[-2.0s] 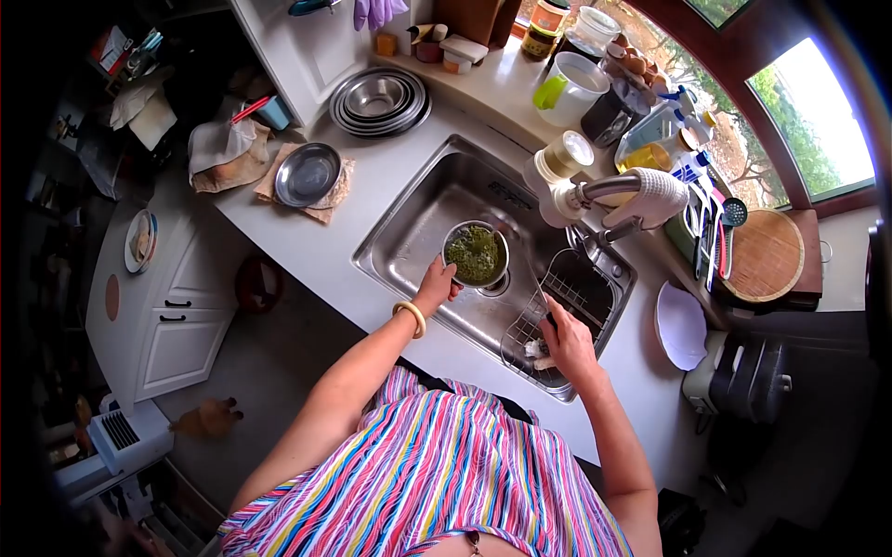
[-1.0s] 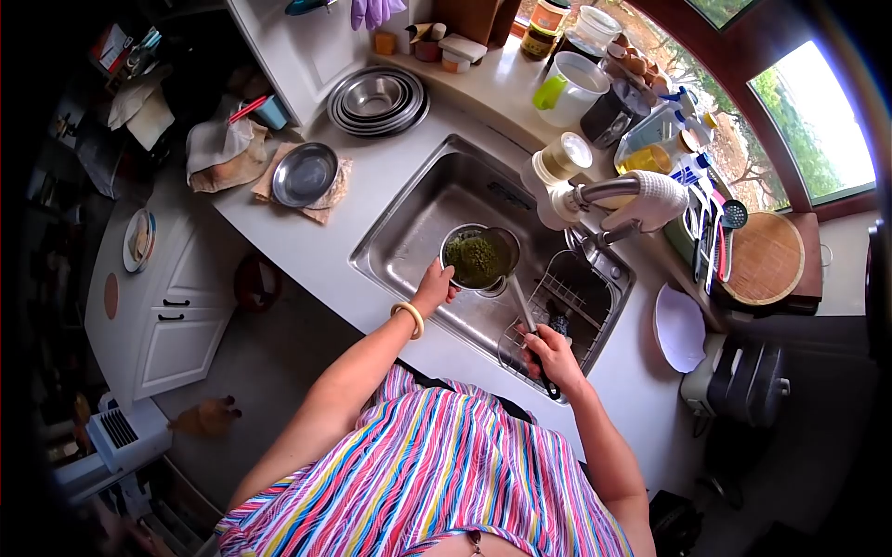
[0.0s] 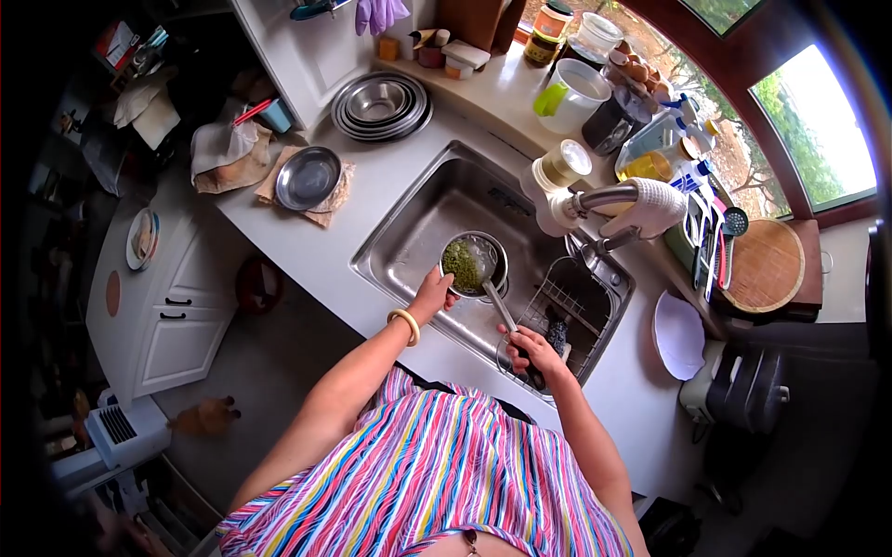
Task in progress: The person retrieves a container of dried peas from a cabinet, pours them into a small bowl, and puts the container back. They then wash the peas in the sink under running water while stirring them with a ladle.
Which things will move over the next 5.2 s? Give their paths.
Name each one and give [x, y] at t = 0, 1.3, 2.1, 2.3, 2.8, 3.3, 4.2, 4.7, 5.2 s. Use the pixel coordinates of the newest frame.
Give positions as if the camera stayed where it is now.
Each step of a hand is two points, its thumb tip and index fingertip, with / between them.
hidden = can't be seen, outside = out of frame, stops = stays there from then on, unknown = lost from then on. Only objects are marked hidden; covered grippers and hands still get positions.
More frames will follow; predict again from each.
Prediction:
steel ladle with black handle: [502, 309] [502, 305] [516, 285] [516, 286] [511, 308] [517, 287] [507, 306] [508, 290] [501, 307]
right hand: [514, 335]/[501, 331] [515, 326]/[505, 335] [533, 324]/[538, 309] [530, 318]/[533, 314] [520, 336]/[509, 341] [535, 331]/[541, 315] [515, 337]/[505, 341] [519, 327]/[526, 318] [510, 333]/[498, 336]

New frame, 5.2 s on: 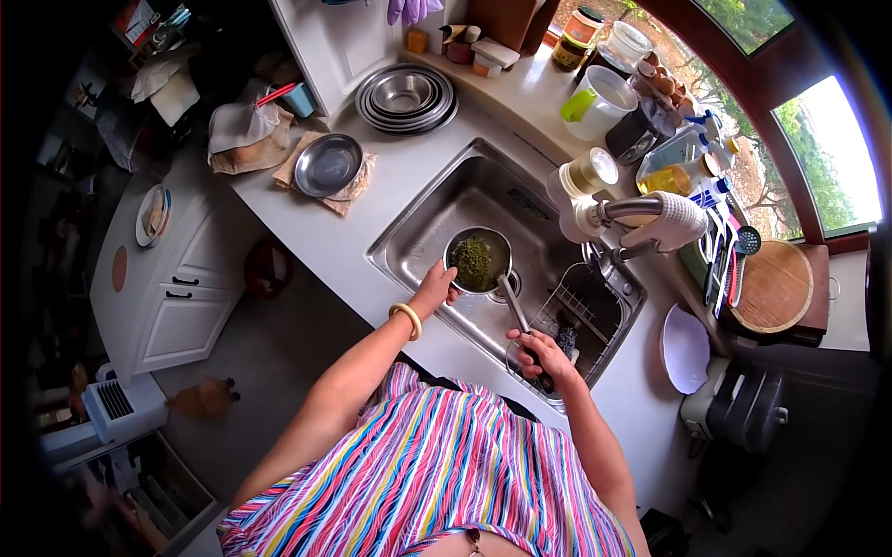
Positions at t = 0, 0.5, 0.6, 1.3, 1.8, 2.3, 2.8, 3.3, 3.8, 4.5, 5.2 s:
small steel bowl of green peas: [477, 260] [473, 257] [469, 255] [420, 240] [416, 237] [422, 234] [430, 232] [440, 229] [449, 237] [500, 242] [527, 242]
steel ladle with black handle: [516, 309] [519, 287] [524, 290] [484, 297] [478, 294] [480, 293] [482, 292] [487, 291] [501, 299] [577, 255] [570, 263]
left hand: [455, 270]/[457, 271] [450, 267]/[452, 268] [446, 266]/[449, 267] [401, 256]/[403, 252] [397, 252]/[397, 250] [403, 249]/[400, 235] [410, 243]/[403, 222] [418, 241]/[412, 216] [429, 246]/[430, 246] [478, 247]/[481, 248] [504, 246]/[505, 251]
right hand: [524, 335]/[511, 337] [535, 337]/[541, 316] [536, 334]/[544, 314] [507, 342]/[511, 319] [504, 336]/[506, 315] [507, 333]/[507, 313] [510, 334]/[510, 313] [517, 332]/[515, 312] [521, 334]/[524, 315] [582, 274]/[585, 261] [584, 290]/[588, 278]

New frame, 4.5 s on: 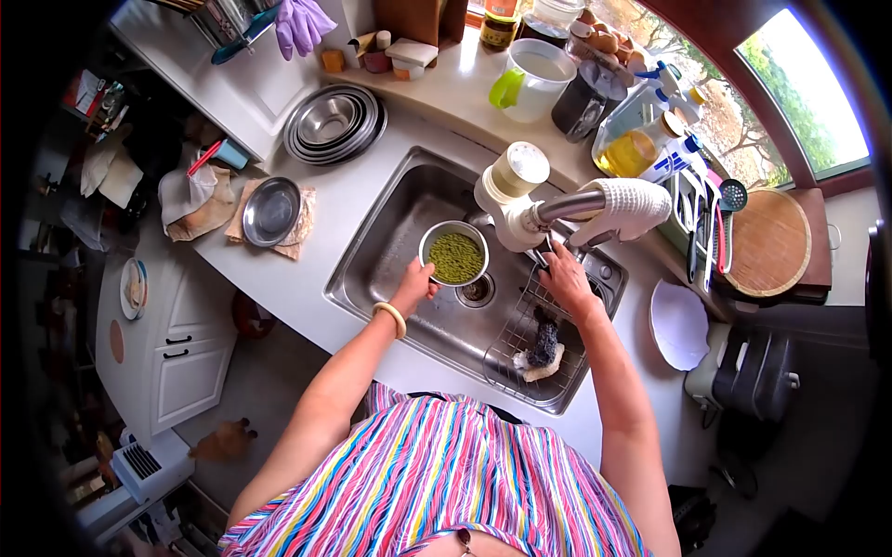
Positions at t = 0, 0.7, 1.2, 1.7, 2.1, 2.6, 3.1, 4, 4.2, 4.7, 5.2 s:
small steel bowl of green peas: [453, 253] [477, 251] [455, 243] [482, 267] [478, 236] [467, 258] [485, 261] [476, 259] [467, 260] [429, 266] [419, 272]
steel ladle with black handle: [535, 253] [530, 262] [534, 260] [533, 266] [533, 262] [523, 262] [529, 266] [543, 255] [538, 257] [478, 286] [461, 324]
left hand: [431, 264]/[435, 264] [454, 261]/[456, 265] [431, 253]/[435, 256] [458, 271]/[461, 279] [454, 250]/[458, 249] [443, 267]/[446, 270] [461, 266]/[462, 272] [452, 266]/[455, 269] [442, 268]/[447, 270] [408, 279]/[412, 279] [398, 285]/[403, 285]
right hand: [544, 273]/[546, 258] [549, 289]/[552, 275] [554, 293]/[558, 275] [552, 297]/[555, 280] [552, 292]/[555, 276] [545, 290]/[546, 275] [545, 290]/[547, 274] [548, 264]/[550, 250] [542, 273]/[541, 256] [509, 313]/[506, 301] [485, 345]/[472, 351]

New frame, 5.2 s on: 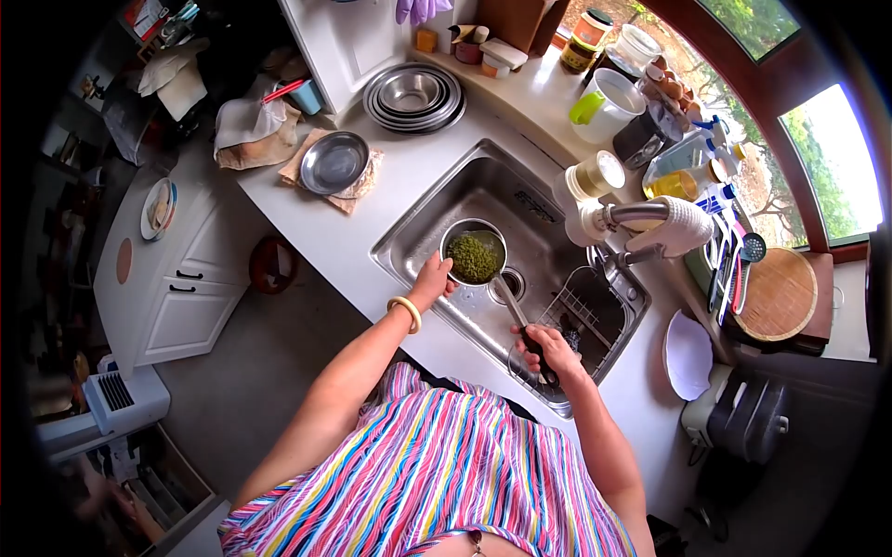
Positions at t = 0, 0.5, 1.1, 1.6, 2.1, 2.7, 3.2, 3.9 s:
steel ladle with black handle: [511, 305] [530, 269] [512, 295] [519, 289] [514, 282] [507, 302] [515, 275] [495, 299]
right hand: [531, 328]/[516, 333] [544, 319]/[541, 313] [525, 319]/[518, 323] [530, 325]/[518, 328] [523, 319]/[529, 308] [525, 328]/[508, 329] [536, 318]/[535, 308] [513, 318]/[499, 329]

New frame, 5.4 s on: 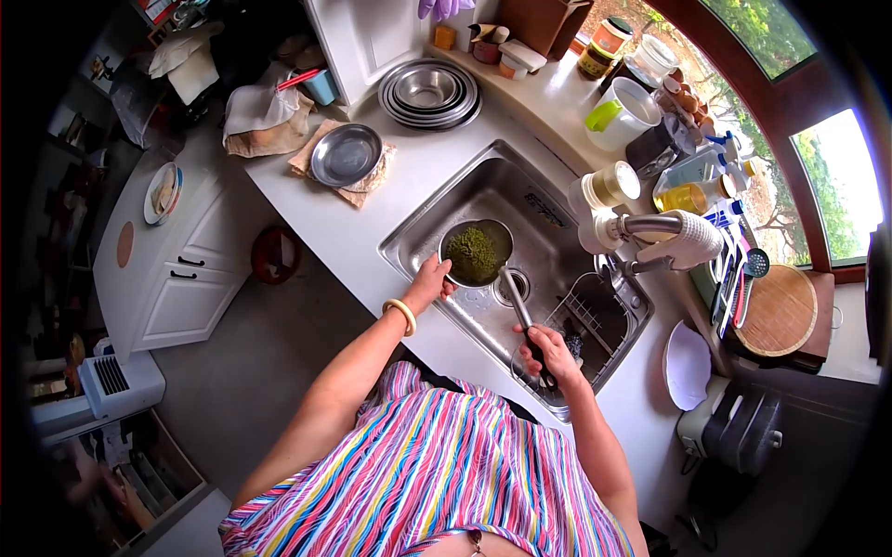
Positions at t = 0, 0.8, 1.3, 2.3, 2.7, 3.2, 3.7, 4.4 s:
small steel bowl of green peas: [472, 252] [473, 250] [471, 250] [468, 258] [468, 255] [464, 254] [438, 245] [433, 243]
steel ladle with black handle: [517, 299] [516, 283] [509, 299] [504, 301] [521, 275] [526, 289] [503, 294] [488, 296]
left hand: [449, 262]/[454, 266] [449, 258]/[453, 261] [449, 258]/[452, 263] [445, 265]/[450, 268] [444, 262]/[449, 264] [440, 262]/[445, 266] [418, 258]/[421, 258] [413, 255]/[412, 257]
right hand: [532, 330]/[516, 332] [531, 313]/[536, 309] [521, 326]/[505, 333] [526, 325]/[509, 331] [536, 325]/[524, 322] [539, 332]/[546, 316] [519, 339]/[527, 320] [510, 340]/[514, 318]

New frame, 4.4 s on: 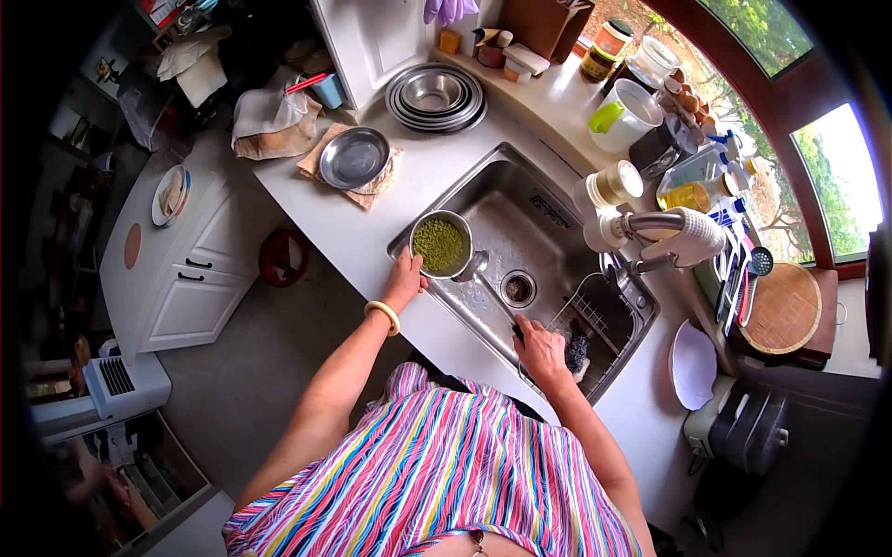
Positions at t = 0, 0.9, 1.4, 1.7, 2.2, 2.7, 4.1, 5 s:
small steel bowl of green peas: [440, 244] [449, 238] [457, 234] [463, 233] [473, 230] [486, 227] [534, 238] [547, 254]
steel ladle with black handle: [495, 295] [500, 292] [503, 290] [506, 290] [513, 287] [544, 279] [605, 345] [644, 393]
left hand: [420, 255]/[420, 257] [429, 247]/[423, 225] [436, 243]/[429, 217] [441, 241]/[436, 215] [451, 237]/[446, 211] [464, 234]/[466, 232] [509, 240]/[510, 247] [524, 254]/[522, 262]
right hand: [517, 339]/[521, 317] [525, 336]/[528, 317] [528, 335]/[531, 314] [531, 333]/[534, 312] [538, 329]/[540, 311] [565, 315]/[570, 305] [592, 390]/[604, 383] [623, 414]/[636, 412]

